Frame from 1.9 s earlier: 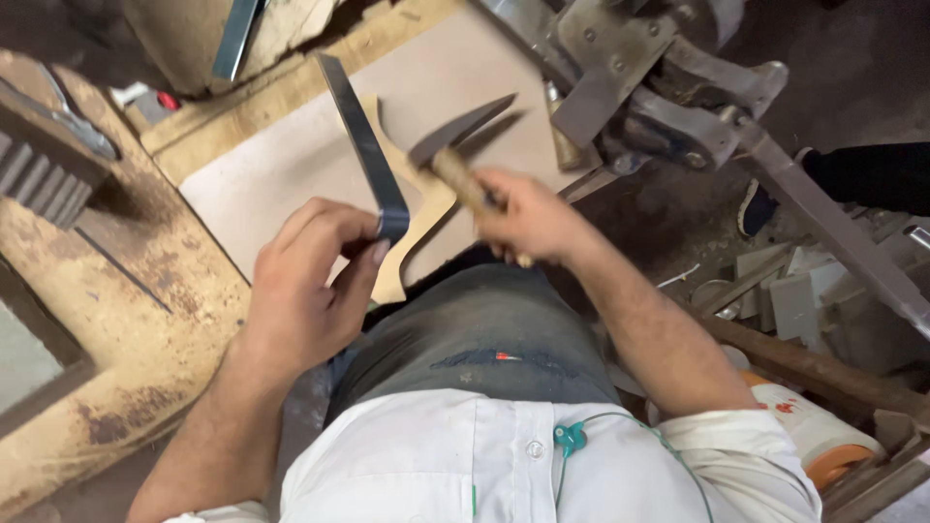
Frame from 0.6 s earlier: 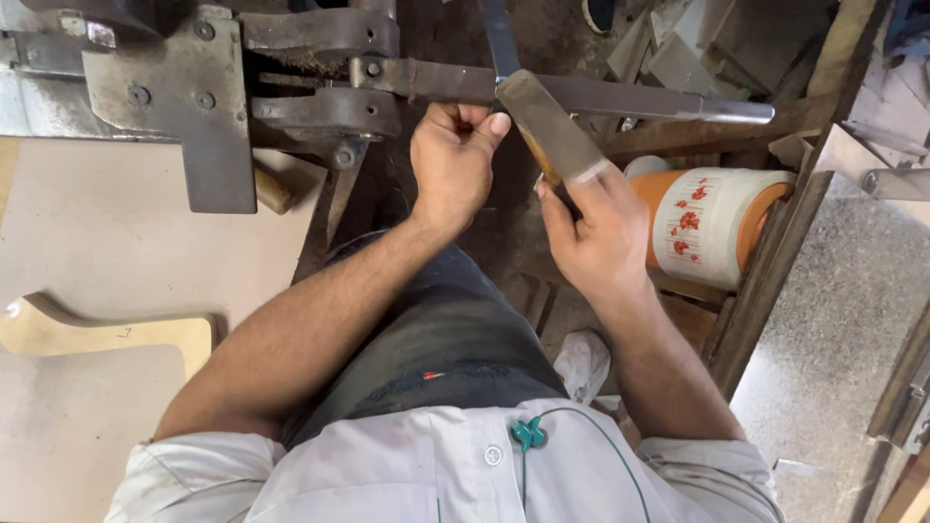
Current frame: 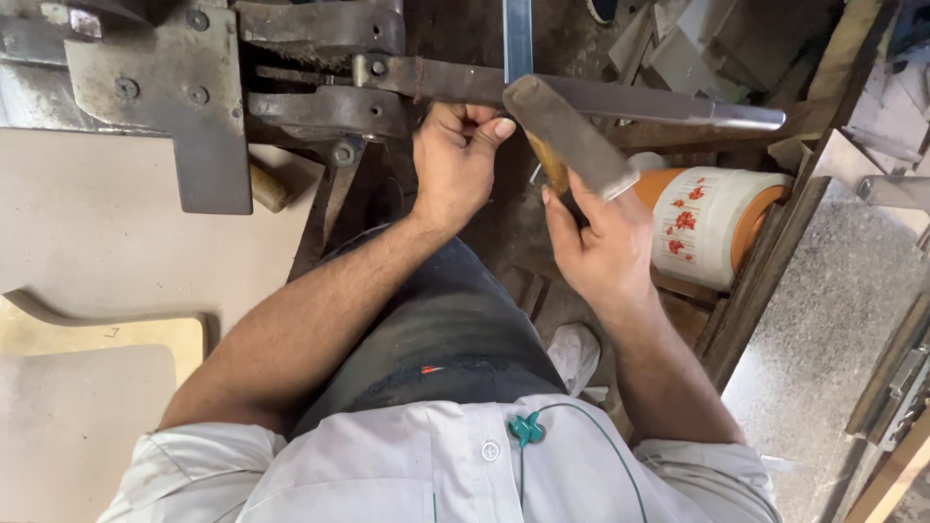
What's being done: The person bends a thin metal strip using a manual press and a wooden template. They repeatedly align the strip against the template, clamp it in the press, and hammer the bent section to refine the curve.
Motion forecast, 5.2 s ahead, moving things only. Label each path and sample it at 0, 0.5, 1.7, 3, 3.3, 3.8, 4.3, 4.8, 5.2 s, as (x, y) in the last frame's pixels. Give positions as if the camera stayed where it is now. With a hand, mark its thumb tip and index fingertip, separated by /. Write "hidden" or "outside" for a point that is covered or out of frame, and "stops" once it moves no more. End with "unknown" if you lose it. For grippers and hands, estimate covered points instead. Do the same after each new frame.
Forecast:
blue steel strip: (517, 51) (512, 57) (107, 372) (142, 303) (142, 309) (156, 324) (140, 331) (110, 306) (111, 338)
curved wooden template: (116, 333) (116, 333) (116, 333) (107, 320) (101, 326) (110, 343) (93, 337) (52, 327) (40, 363)
wooden-handled hammer: (561, 157) (582, 146) (136, 305) (176, 324) stops
left hand: (503, 118)/(490, 122) (501, 116)/(488, 117) (206, 381)/(197, 361) (246, 327)/(195, 281) (250, 331)/(223, 283) (255, 336)/(238, 286) (232, 321)/(222, 281) (200, 309)/(206, 275) (165, 307)/(176, 263)
right hand: (551, 195)/(567, 156) (562, 185)/(603, 110) (229, 263)/(195, 222) (287, 371)/(191, 243) (293, 370)/(192, 238) (293, 376)/(219, 240) (288, 371)/(236, 306) (281, 363)/(225, 318) (285, 370)/(240, 338)

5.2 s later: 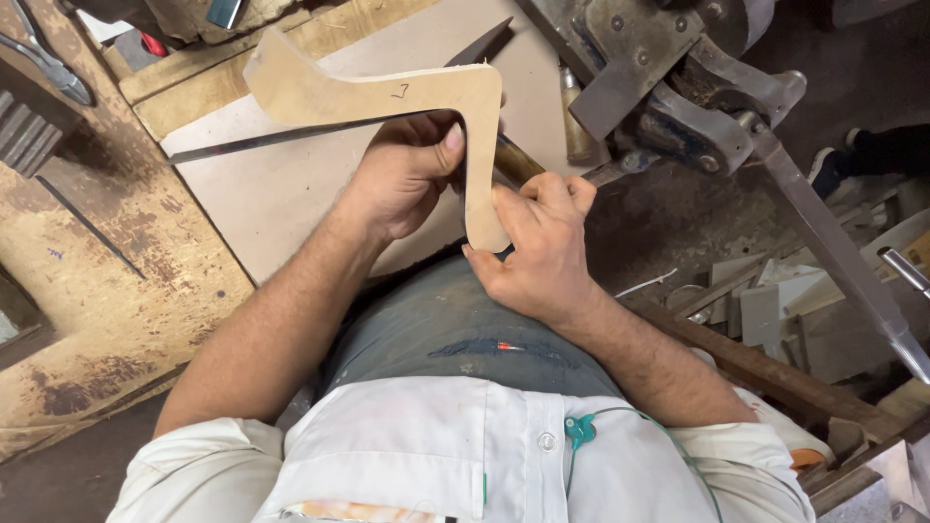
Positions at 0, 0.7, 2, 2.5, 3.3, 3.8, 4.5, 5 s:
blue steel strip: (395, 118) (393, 96) (423, 94) (409, 130) (398, 173) (405, 182) (383, 164) (353, 191)
curved wooden template: (424, 92) (405, 68) (424, 70) (434, 92) (397, 146) (397, 159) (379, 144) (391, 85)
left hand: (461, 130)/(481, 108) (440, 94)/(477, 83) (460, 91)/(494, 85) (471, 106)/(507, 92) (375, 263)/(319, 184) (347, 212)/(342, 198) (348, 208)/(346, 205) (353, 236)/(337, 182)
right hand: (469, 249)/(481, 198) (474, 245)/(499, 171) (484, 229)/(519, 176) (488, 190)/(517, 141) (474, 207)/(498, 165) (462, 224)/(485, 183) (448, 213)/(455, 194) (495, 197)/(507, 164)

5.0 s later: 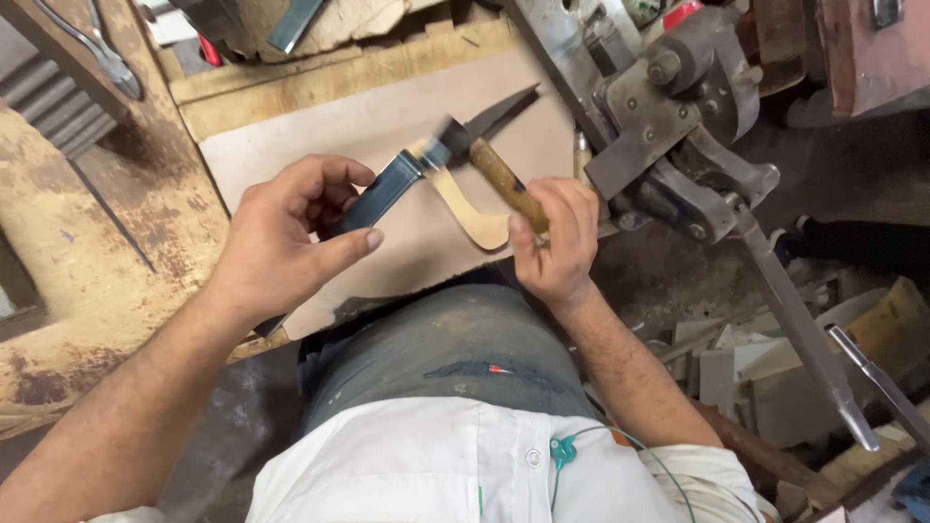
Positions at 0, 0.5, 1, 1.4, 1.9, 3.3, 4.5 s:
blue steel strip: (385, 190) (475, 134) (757, 198) (714, 250) (713, 244) (704, 245) (322, 187)
wooden-handled hammer: (494, 169) (496, 160) (636, 330) (859, 346) (889, 244) (875, 254) (519, 168)
left hand: (379, 233)/(371, 180) (451, 170)/(465, 126) (724, 209)/(737, 196) (737, 231)/(727, 233) (739, 226)/(744, 226) (732, 227)/(730, 229) (227, 225)/(231, 169)
right hand: (511, 214)/(528, 184) (494, 188)/(494, 158) (591, 331)/(607, 313) (747, 354)/(797, 345) (778, 291)/(848, 252) (770, 303)/(840, 262) (529, 230)/(534, 173)

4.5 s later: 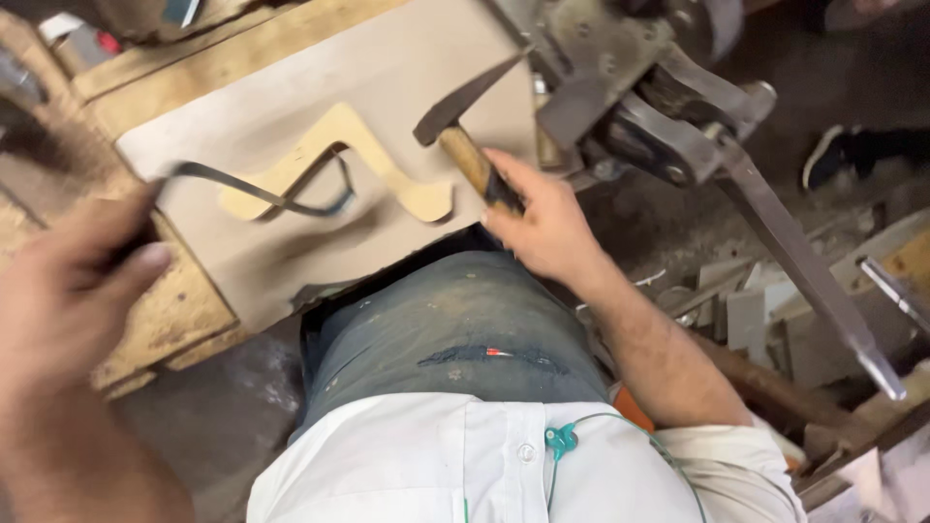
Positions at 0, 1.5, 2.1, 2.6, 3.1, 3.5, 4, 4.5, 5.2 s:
blue steel strip: (269, 199) (348, 163) (372, 163) (380, 166) (384, 163) (404, 177) (401, 191) (339, 207) (378, 206)
curved wooden template: (331, 128) (339, 142) (357, 143) (361, 143) (365, 141) (390, 156) (395, 170) (386, 164) (388, 179)
wooden-handled hammer: (465, 155) (386, 112) stops
left hand: (173, 252)/(168, 194) (312, 183)/(308, 163) (356, 203)/(339, 184) (372, 206)/(343, 179) (364, 197)/(349, 190) (385, 202)/(370, 197) (385, 216)/(361, 165) (278, 238)/(252, 210) (291, 270)/(321, 227)
right hand: (492, 216)/(491, 156) (443, 228)/(429, 191) (421, 192)/(436, 152) (422, 176)/(454, 161) (424, 176)/(456, 158) (428, 189)/(435, 128) (428, 174)/(428, 132) (433, 161)/(440, 125) (437, 168)/(438, 134)

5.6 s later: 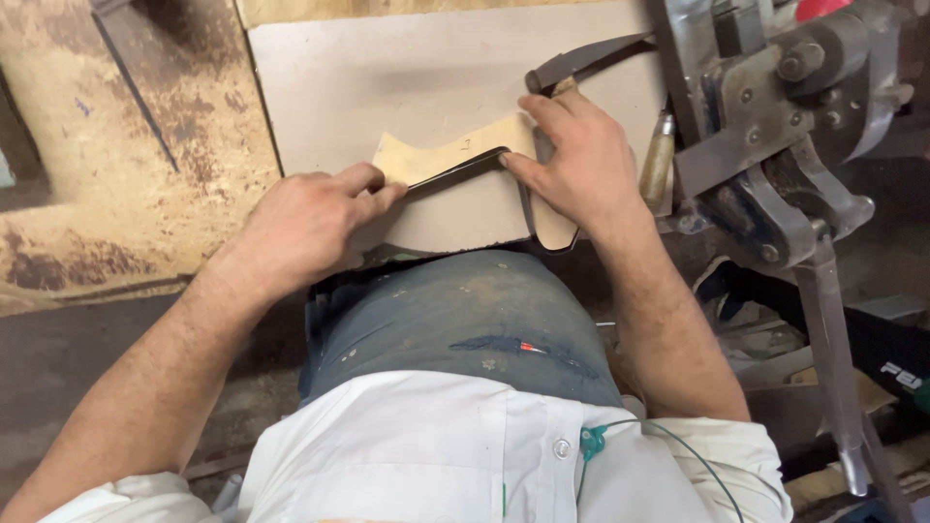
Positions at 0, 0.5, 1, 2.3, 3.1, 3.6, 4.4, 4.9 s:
blue steel strip: (458, 169) (497, 86) (699, 9) (718, 26) (692, 34) (674, 46) (565, 56) (433, 202)
curved wooden template: (472, 147) (555, 213) stops
steel press lever: (836, 363) (836, 363) (820, 395) (802, 429) (811, 459) (806, 447) (818, 379) (818, 379)
left hand: (365, 232)/(398, 181) (417, 160)/(457, 111) (611, 77)/(684, 15) (614, 66)/(693, 30) (628, 68)/(685, 32) (642, 67)/(691, 30) (479, 105)/(507, 77) (300, 248)/(322, 236)
right hand: (508, 157)/(525, 99) (773, 261)/(813, 260) (747, 335)/(775, 343) (757, 393)/(766, 377) (753, 406)/(770, 395) (756, 407)/(775, 402) (759, 342)/(835, 319) (573, 233)/(604, 178)

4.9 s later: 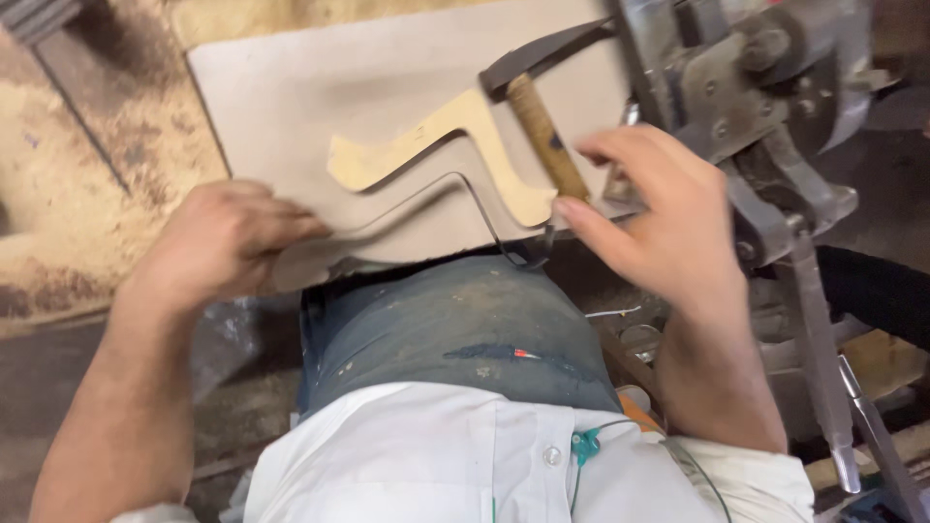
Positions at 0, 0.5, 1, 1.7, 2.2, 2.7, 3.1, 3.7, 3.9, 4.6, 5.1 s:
blue steel strip: (429, 187) (438, 164) (510, 172) (529, 183) (541, 194) (529, 140) (458, 129) (513, 158) (628, 187) (708, 281) (695, 268)
curved wooden template: (443, 121) (444, 138) (494, 92) (549, 113) (551, 129) (549, 121) (477, 152) (513, 191) (630, 223) (691, 308) (677, 294)
wooden-handled hammer: (539, 128) (539, 128) (539, 128) (539, 128) (539, 128) (539, 128) (560, 105) (543, 212) (620, 292) (841, 378) (834, 302)
left hand: (301, 241)/(321, 228) (364, 210)/(331, 126) (475, 260)/(459, 204) (512, 264)/(506, 218) (466, 126)/(464, 104) (509, 104)/(509, 61) (487, 93)/(502, 77) (558, 140)/(574, 154) (684, 182)/(690, 186) (746, 285)/(728, 276) (744, 269)/(726, 258)
right hand: (565, 203)/(590, 143) (486, 141)/(475, 90) (525, 119)/(546, 81) (566, 138)/(592, 125) (567, 154)/(599, 138) (544, 163)/(570, 151) (539, 152)/(566, 115) (549, 253)/(551, 200) (610, 332)/(635, 290) (772, 374)/(858, 383) (780, 349)/(862, 312)

